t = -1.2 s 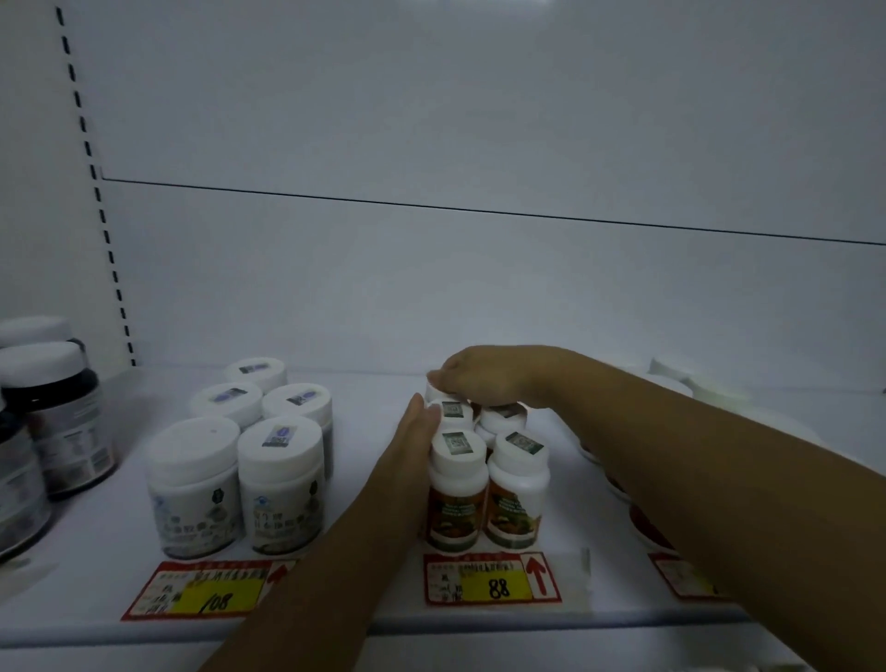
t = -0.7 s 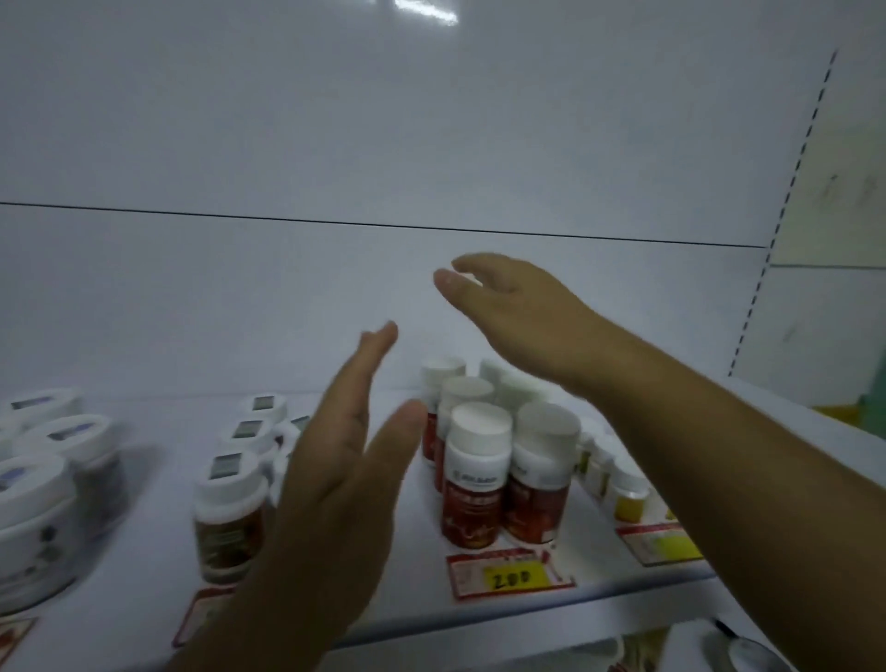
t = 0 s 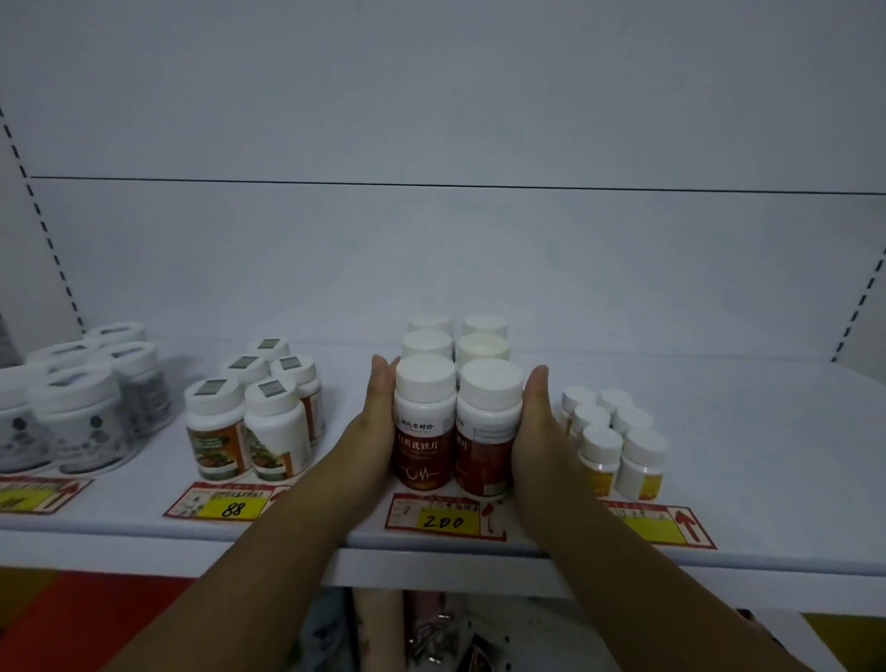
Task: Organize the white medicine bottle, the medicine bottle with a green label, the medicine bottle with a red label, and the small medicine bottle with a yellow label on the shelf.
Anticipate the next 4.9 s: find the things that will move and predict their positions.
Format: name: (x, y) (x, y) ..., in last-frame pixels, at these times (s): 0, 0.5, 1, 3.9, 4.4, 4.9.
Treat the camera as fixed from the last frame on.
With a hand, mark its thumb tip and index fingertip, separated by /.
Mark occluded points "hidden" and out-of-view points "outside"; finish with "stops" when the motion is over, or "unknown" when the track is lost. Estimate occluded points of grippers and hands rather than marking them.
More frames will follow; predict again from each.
left hand: (388, 365)/(437, 363) (389, 360)/(441, 372) (418, 340)/(464, 359) unknown
right hand: (528, 365)/(486, 390) (534, 372)/(474, 382) (499, 336)/(462, 353) unknown

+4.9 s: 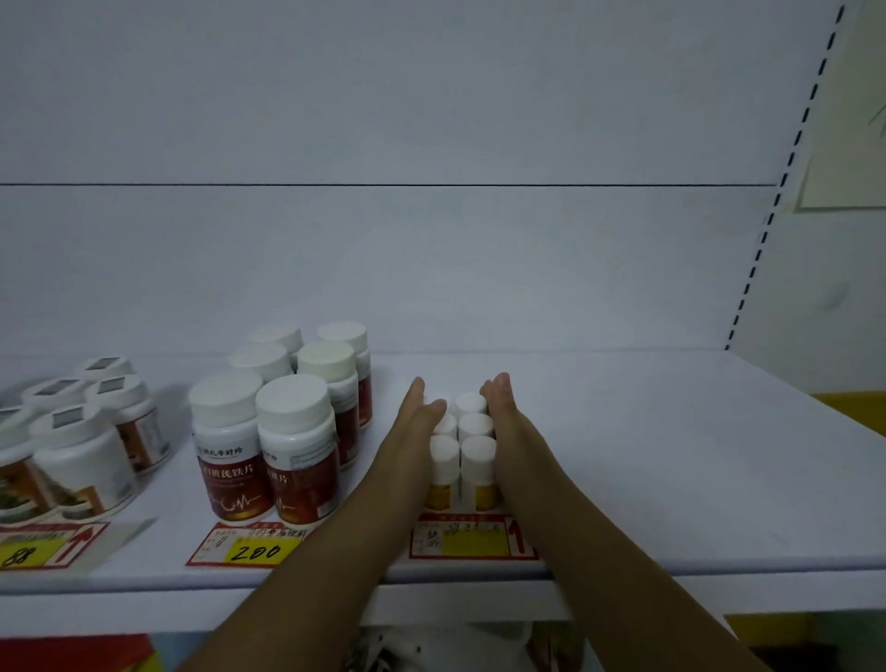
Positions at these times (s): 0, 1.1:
left hand: (438, 393)/(428, 378) (445, 390)/(415, 342)
right hand: (492, 376)/(463, 384) (498, 374)/(483, 375)

